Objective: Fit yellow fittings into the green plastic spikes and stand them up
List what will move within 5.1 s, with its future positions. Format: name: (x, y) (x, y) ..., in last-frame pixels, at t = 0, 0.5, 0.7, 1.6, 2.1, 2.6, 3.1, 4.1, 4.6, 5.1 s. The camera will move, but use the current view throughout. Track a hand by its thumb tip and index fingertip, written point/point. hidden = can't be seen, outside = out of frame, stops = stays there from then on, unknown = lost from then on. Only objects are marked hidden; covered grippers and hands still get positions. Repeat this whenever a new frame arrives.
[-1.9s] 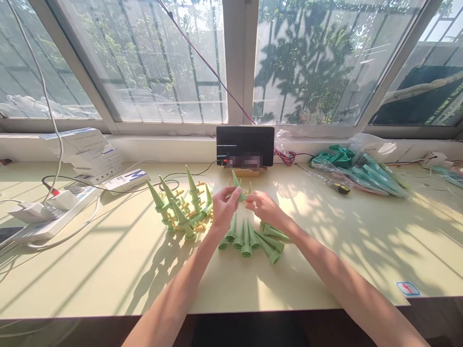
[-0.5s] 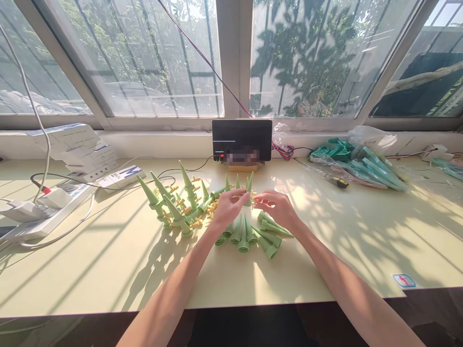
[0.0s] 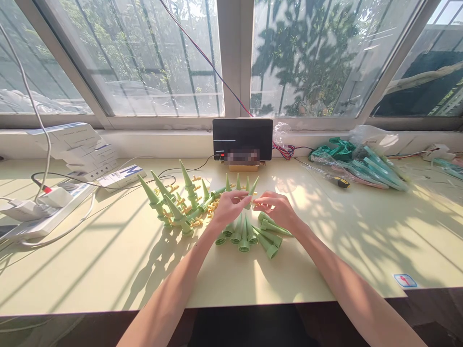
left hand: (253, 198)/(253, 195) (252, 197)/(252, 197) (251, 194)/(251, 198) (254, 196)/(253, 195) (255, 197)/(255, 194) (255, 204)/(255, 194) (260, 209)/(257, 195) (260, 210)/(256, 198) (258, 211)/(255, 205) (258, 210)/(256, 205)
right hand: (257, 206)/(253, 206) (257, 205)/(254, 204) (255, 205)/(254, 203) (256, 202)/(257, 207) (259, 194)/(264, 210) (260, 197)/(261, 204) (260, 198)/(263, 207) (258, 200)/(261, 208) stops

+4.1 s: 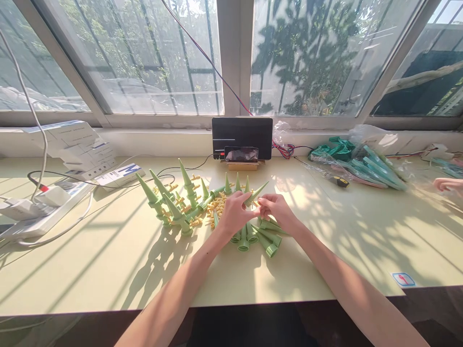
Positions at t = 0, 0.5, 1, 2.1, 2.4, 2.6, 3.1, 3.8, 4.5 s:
green plastic spike: (255, 195) (256, 195) (256, 196) (257, 196) (257, 196) (258, 194) (257, 194) (248, 203) hidden
left hand: (259, 209)/(255, 198) (258, 210)/(255, 204) (257, 209)/(255, 204) (258, 209)/(256, 203) (257, 207)/(255, 204) (257, 205)/(256, 201) (259, 202)/(255, 205) (252, 210)/(247, 208) (264, 211)/(264, 214)
right hand: (257, 199)/(260, 207) (257, 199)/(259, 208) (257, 198)/(258, 207) (256, 198)/(258, 208) (257, 197)/(259, 207) (259, 193)/(258, 205) (267, 187)/(264, 196) (266, 190)/(266, 194) (267, 187)/(266, 189)

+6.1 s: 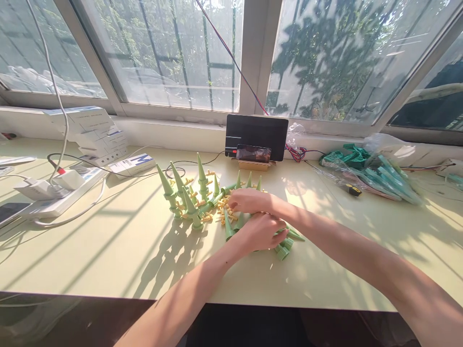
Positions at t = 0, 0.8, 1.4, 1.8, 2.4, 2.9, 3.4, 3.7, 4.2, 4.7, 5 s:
green plastic spike: hidden (260, 203) (259, 205) (260, 203) (262, 181) (265, 181) (265, 184) (265, 184) (265, 185) (267, 188) (263, 186)
small yellow fitting: (231, 207) (280, 192) (276, 195) (281, 192) (279, 193) (273, 195) (271, 194) stops
left hand: (283, 230)/(277, 233) (263, 202)/(264, 204) (264, 205)/(256, 209) (261, 204)/(258, 208) (260, 186)/(259, 187) (265, 188)/(262, 188) (270, 194)/(265, 191) (269, 193)/(265, 191) (268, 196)/(267, 192) (271, 198)/(270, 194) (268, 198)/(266, 193)
right hand: (237, 207)/(240, 210) (281, 193)/(279, 194) (278, 196)/(276, 196) (282, 193)/(280, 195) (282, 195)/(278, 194) (278, 198)/(275, 197) (276, 199)/(274, 196) (276, 198)/(273, 196) (275, 197)/(273, 198) (277, 194)/(276, 209) (273, 199)/(272, 195)

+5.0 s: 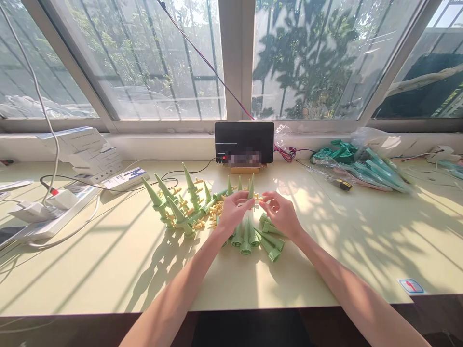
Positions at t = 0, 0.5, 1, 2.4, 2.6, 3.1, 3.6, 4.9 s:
right hand: (261, 202)/(261, 198) (264, 199)/(264, 211) (261, 203)/(260, 206) (260, 204)/(261, 203) (261, 204)/(262, 206) (264, 203)/(265, 212) stops

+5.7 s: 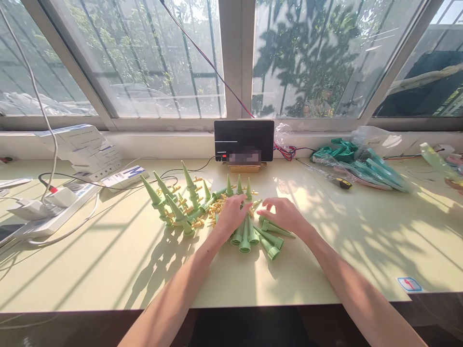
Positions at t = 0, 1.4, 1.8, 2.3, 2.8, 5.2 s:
green plastic spike: hidden (266, 218) (271, 204) (266, 210) (265, 211) (264, 237)
left hand: (251, 203)/(250, 199) (246, 193)/(247, 201) (256, 197)/(256, 197) (264, 204)/(266, 196) (265, 202)/(264, 200) (272, 218)/(274, 219)
right hand: (259, 211)/(263, 212) (262, 209)/(262, 213) (273, 190)/(269, 194) (268, 194)/(264, 201) (267, 196)/(263, 202) (235, 195)/(231, 195)

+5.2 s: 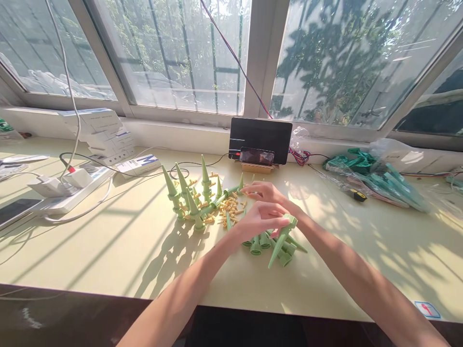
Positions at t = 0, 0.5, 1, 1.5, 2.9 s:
green plastic spike: (281, 240) (273, 210) (269, 205) (269, 208) (269, 211)
small yellow fitting: (243, 191) (288, 196) (276, 199) (274, 201) (275, 203)
left hand: (291, 222)/(291, 223) (275, 198)/(269, 199) (271, 195)/(267, 195) (273, 198)/(270, 195) (275, 202)/(272, 198)
right hand: (250, 194)/(245, 194) (287, 197)/(290, 196) (282, 200)/(281, 199) (280, 202)/(277, 202) (278, 203)/(278, 209)

